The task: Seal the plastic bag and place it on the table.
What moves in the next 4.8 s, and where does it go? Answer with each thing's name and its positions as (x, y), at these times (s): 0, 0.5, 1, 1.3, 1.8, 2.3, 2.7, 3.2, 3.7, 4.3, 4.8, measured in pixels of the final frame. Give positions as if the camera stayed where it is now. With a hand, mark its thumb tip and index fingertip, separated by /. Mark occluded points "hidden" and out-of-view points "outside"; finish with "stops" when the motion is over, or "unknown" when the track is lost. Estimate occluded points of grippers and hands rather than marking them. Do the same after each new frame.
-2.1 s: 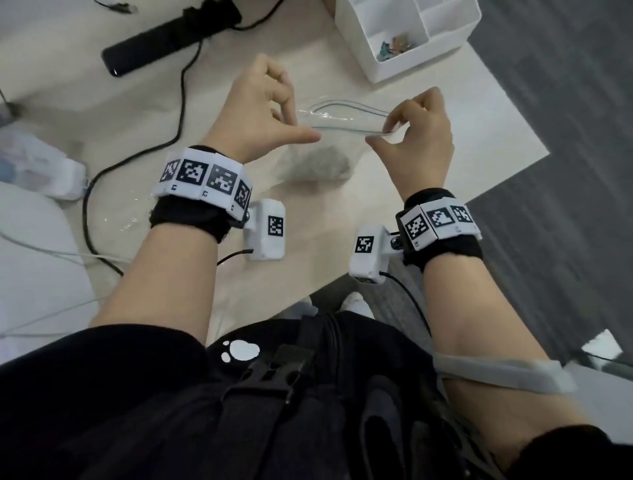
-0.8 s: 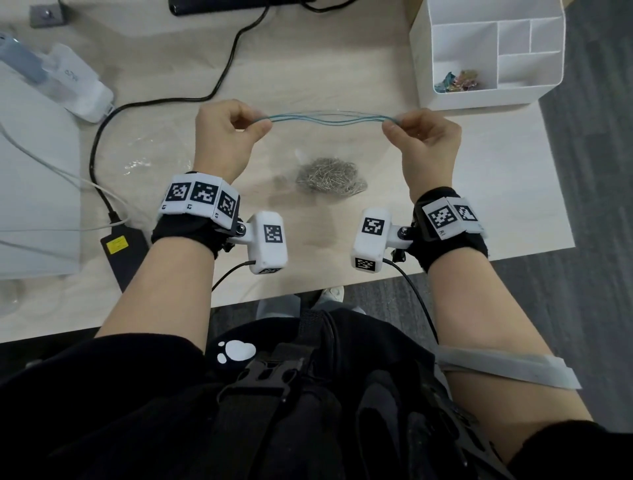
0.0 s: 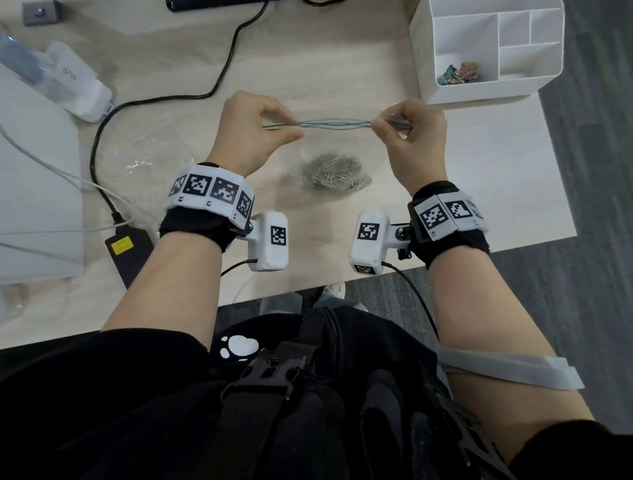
left hand: (303, 126)/(298, 119) (318, 127)/(310, 120) (340, 130)/(332, 122) (345, 134)/(339, 130) (323, 133)/(311, 129) (321, 133)/(313, 126) (321, 136)/(315, 133) (337, 144)/(330, 141) (323, 145)/(311, 140) (316, 134)/(307, 129) (319, 114)/(304, 87)
right hand: (373, 123)/(378, 125) (371, 135)/(374, 135) (357, 135)/(354, 133) (340, 137)/(347, 133) (344, 132)/(351, 127) (357, 143)/(365, 136) (350, 143)/(358, 135) (340, 141)/(345, 136) (329, 135)/(330, 135) (327, 130)/(327, 126) (375, 131)/(380, 129)

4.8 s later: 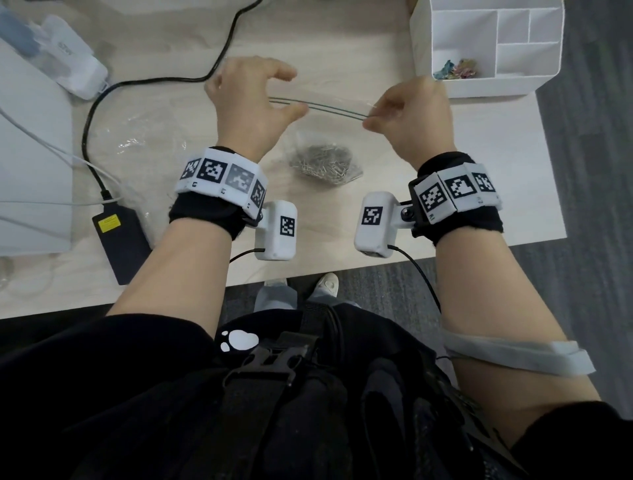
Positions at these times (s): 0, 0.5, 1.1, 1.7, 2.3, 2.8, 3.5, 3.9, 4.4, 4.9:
zip bag of metal paper clips: (324, 144) (334, 152) (327, 148) (331, 153) (333, 162) (334, 157) stops
left hand: (308, 96)/(294, 69) (333, 113)/(322, 107) (300, 117)/(305, 127) (313, 176)/(308, 170) (318, 164)/(313, 166) (321, 139)/(325, 153) (313, 152)/(289, 181) (312, 132)/(290, 91) (330, 189)/(318, 127) (309, 189)/(309, 127)
right hand: (364, 118)/(369, 116) (379, 133)/(381, 130) (370, 130)/(375, 134) (349, 161)/(356, 167) (354, 161)/(357, 171) (372, 142)/(370, 157) (354, 163)/(358, 182) (354, 153)/(358, 168) (370, 152)/(355, 139) (344, 189)/(358, 135)

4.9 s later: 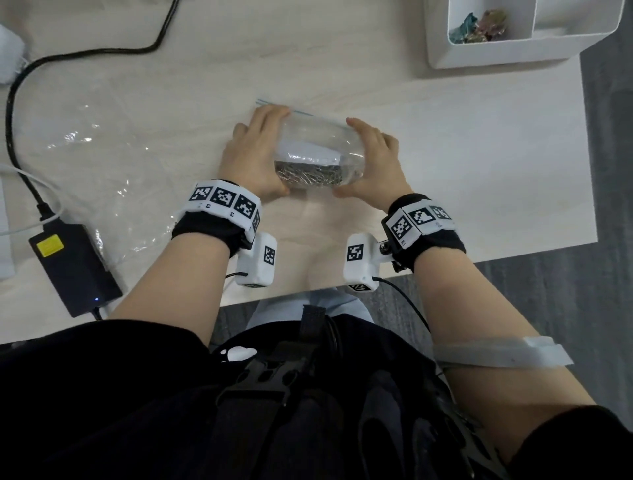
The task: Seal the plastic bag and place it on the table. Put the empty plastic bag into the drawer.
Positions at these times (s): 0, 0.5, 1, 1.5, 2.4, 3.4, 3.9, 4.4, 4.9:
zip bag of metal paper clips: (315, 150) (325, 78) outside outside outside outside outside hidden hidden
empty clear plastic bag: (97, 158) (97, 158) (97, 158) (97, 158) (97, 158) (157, 154) (158, 198) (72, 295) (57, 294)
white drawer: hidden hidden hidden hidden hidden hidden (72, 314) (72, 314) (54, 320)
left hand: (291, 193)/(287, 113) (308, 107)/(292, 43) (347, 14)/outside (343, 39)/outside (199, 177)/(176, 149) (105, 204)/(85, 192) (116, 267)/(109, 265) (45, 379)/(46, 366) (27, 336)/(31, 322)
right hand: (333, 193)/(350, 122) (341, 102)/(367, 64) (379, 19)/outside (383, 40)/(423, 2) (261, 154)/(258, 127) (173, 198)/(155, 187) (178, 247)/(168, 237) (96, 318)/(72, 328) (59, 308)/(41, 311)

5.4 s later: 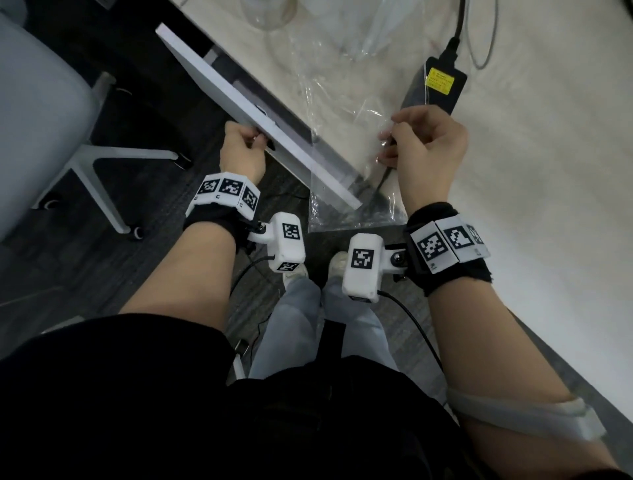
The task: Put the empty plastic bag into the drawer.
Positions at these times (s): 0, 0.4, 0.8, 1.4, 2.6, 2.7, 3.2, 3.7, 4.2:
empty clear plastic bag: (361, 111) (320, 117) (283, 148) (269, 172) (281, 181) (283, 182) (273, 195) (273, 195) hidden
white drawer: (265, 124) (218, 180) (192, 214) (181, 210) (181, 210) (181, 210) (181, 210) (202, 190) (274, 123)
left hand: (261, 135)/(253, 135) (211, 192)/(206, 189) (184, 228)/(182, 220) (230, 180)/(247, 165) (256, 210)/(263, 199) (255, 207)/(266, 189) (180, 179)/(168, 141) (208, 192)/(192, 186) (289, 147)/(297, 124)
right hand: (399, 134)/(390, 124) (347, 138)/(338, 126) (292, 187)/(293, 168) (293, 195)/(285, 194) (296, 184)/(326, 159) (295, 185)/(308, 165) (332, 166)/(325, 150) (385, 200)/(394, 147) (396, 173)/(395, 144)

